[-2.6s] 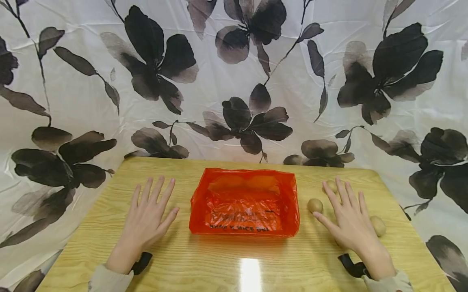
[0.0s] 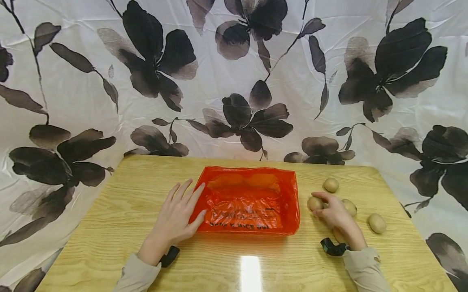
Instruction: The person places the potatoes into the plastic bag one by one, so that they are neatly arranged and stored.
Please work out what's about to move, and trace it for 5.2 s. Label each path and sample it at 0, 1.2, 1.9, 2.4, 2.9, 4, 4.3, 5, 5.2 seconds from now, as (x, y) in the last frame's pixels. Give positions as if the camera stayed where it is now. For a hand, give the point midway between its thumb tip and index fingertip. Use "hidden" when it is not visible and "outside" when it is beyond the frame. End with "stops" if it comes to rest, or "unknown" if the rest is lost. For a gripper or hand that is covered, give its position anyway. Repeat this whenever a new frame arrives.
small round potato: (315, 204) (316, 202) (317, 198) (318, 194) (320, 189) (308, 189) (298, 186) (270, 180) (260, 180)
right hand: (304, 202) (307, 201) (307, 198) (308, 193) (310, 187) (298, 187) (288, 185) (259, 178) (250, 178)

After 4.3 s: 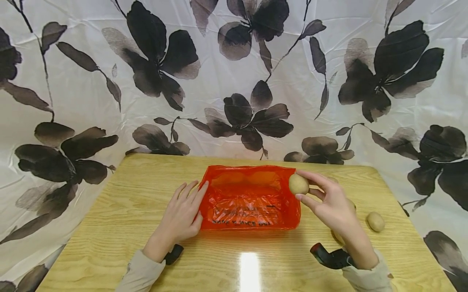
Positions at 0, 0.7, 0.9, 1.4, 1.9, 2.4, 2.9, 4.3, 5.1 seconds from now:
small round potato: (298, 184) (271, 178) (261, 179) (244, 183) (236, 187) (232, 190) stops
right hand: (288, 184) (260, 176) (251, 177) (235, 183) (227, 190) (226, 187) (223, 191) (227, 188) (273, 169)

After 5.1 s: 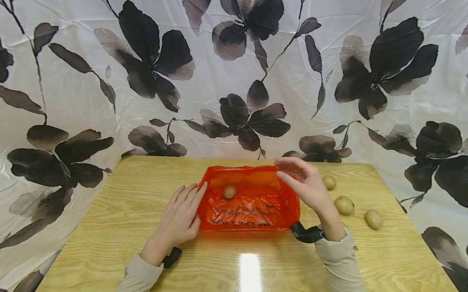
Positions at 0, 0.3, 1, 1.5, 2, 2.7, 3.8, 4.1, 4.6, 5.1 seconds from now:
larger potato with a dark spot: (344, 205) (344, 205) (344, 205) (344, 205) (344, 205) (343, 205) (344, 203) (345, 200) (344, 195) (342, 188)
right hand: (270, 169) (300, 163) (337, 177) (334, 189) (332, 199) (333, 204) (336, 202) (338, 199) (335, 193) (333, 186)

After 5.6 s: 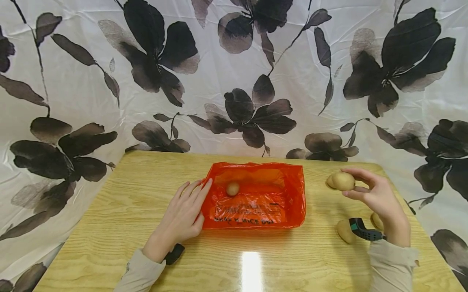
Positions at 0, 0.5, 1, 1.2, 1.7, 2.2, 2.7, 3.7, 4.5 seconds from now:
larger potato with a dark spot: (344, 181) (332, 174) (314, 174) (303, 176) (283, 184) (265, 183) (250, 185) stops
right hand: (333, 179) (323, 172) (305, 173) (295, 175) (273, 184) (256, 184) (244, 185) (241, 191) (244, 184)

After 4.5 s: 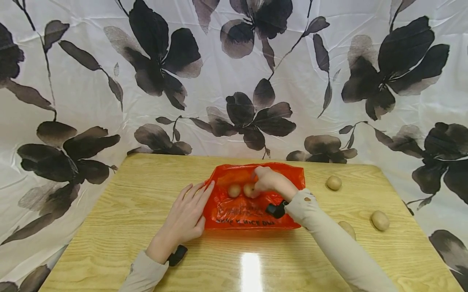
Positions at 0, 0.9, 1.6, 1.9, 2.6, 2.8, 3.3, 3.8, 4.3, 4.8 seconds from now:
right hand: (245, 185) (271, 174) (315, 157) (324, 158) (323, 174) (321, 178) (319, 182) stops

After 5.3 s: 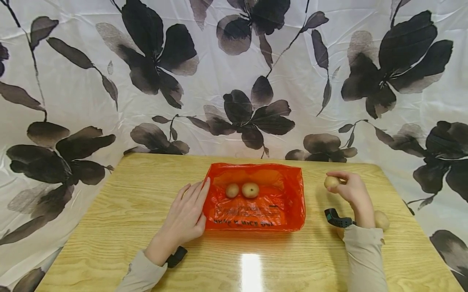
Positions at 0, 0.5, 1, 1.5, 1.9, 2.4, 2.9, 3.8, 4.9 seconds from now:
small oval potato: (332, 183) (333, 180) (330, 178) (323, 178) (312, 179) (298, 179) (278, 178) (266, 186) (268, 192)
right hand: (319, 180) (318, 177) (316, 176) (308, 176) (298, 177) (284, 178) (267, 179) (257, 186) (260, 188)

